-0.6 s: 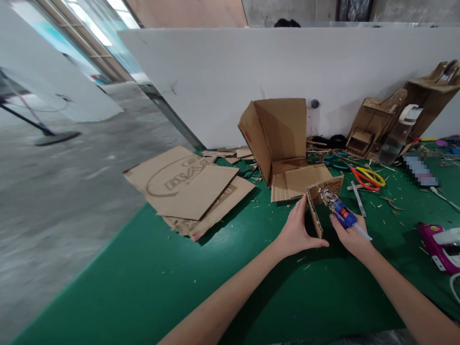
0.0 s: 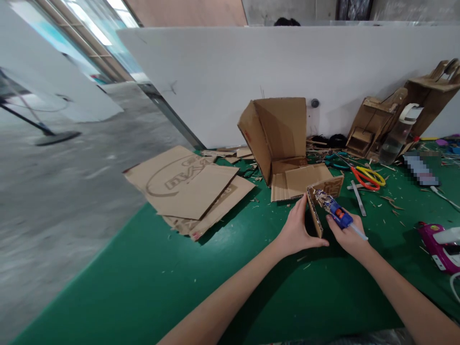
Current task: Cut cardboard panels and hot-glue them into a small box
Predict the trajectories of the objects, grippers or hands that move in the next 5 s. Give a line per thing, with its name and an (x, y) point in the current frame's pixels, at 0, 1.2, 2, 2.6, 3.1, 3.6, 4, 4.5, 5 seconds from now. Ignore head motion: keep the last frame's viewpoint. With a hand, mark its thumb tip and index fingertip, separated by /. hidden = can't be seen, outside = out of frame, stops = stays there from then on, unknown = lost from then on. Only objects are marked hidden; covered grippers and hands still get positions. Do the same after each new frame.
blue hot glue gun: (336, 211) (333, 212) (347, 209) (340, 211) (349, 207) (342, 210) (349, 208) (345, 210) (353, 207)
right hand: (328, 217)/(330, 221) (326, 218)/(328, 222) (337, 212)/(344, 223) (332, 215)/(334, 219) (339, 210)/(345, 219) (334, 216)/(336, 216) (339, 211)/(343, 218) (337, 214)/(341, 219) (343, 209)/(347, 218)

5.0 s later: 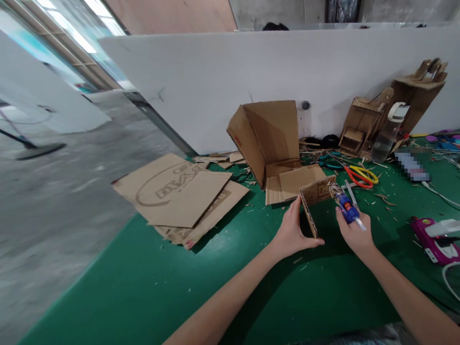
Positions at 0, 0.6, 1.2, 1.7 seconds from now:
right hand: (337, 209)/(341, 217) (330, 215)/(335, 219) (338, 208)/(341, 216) (338, 209)/(341, 216)

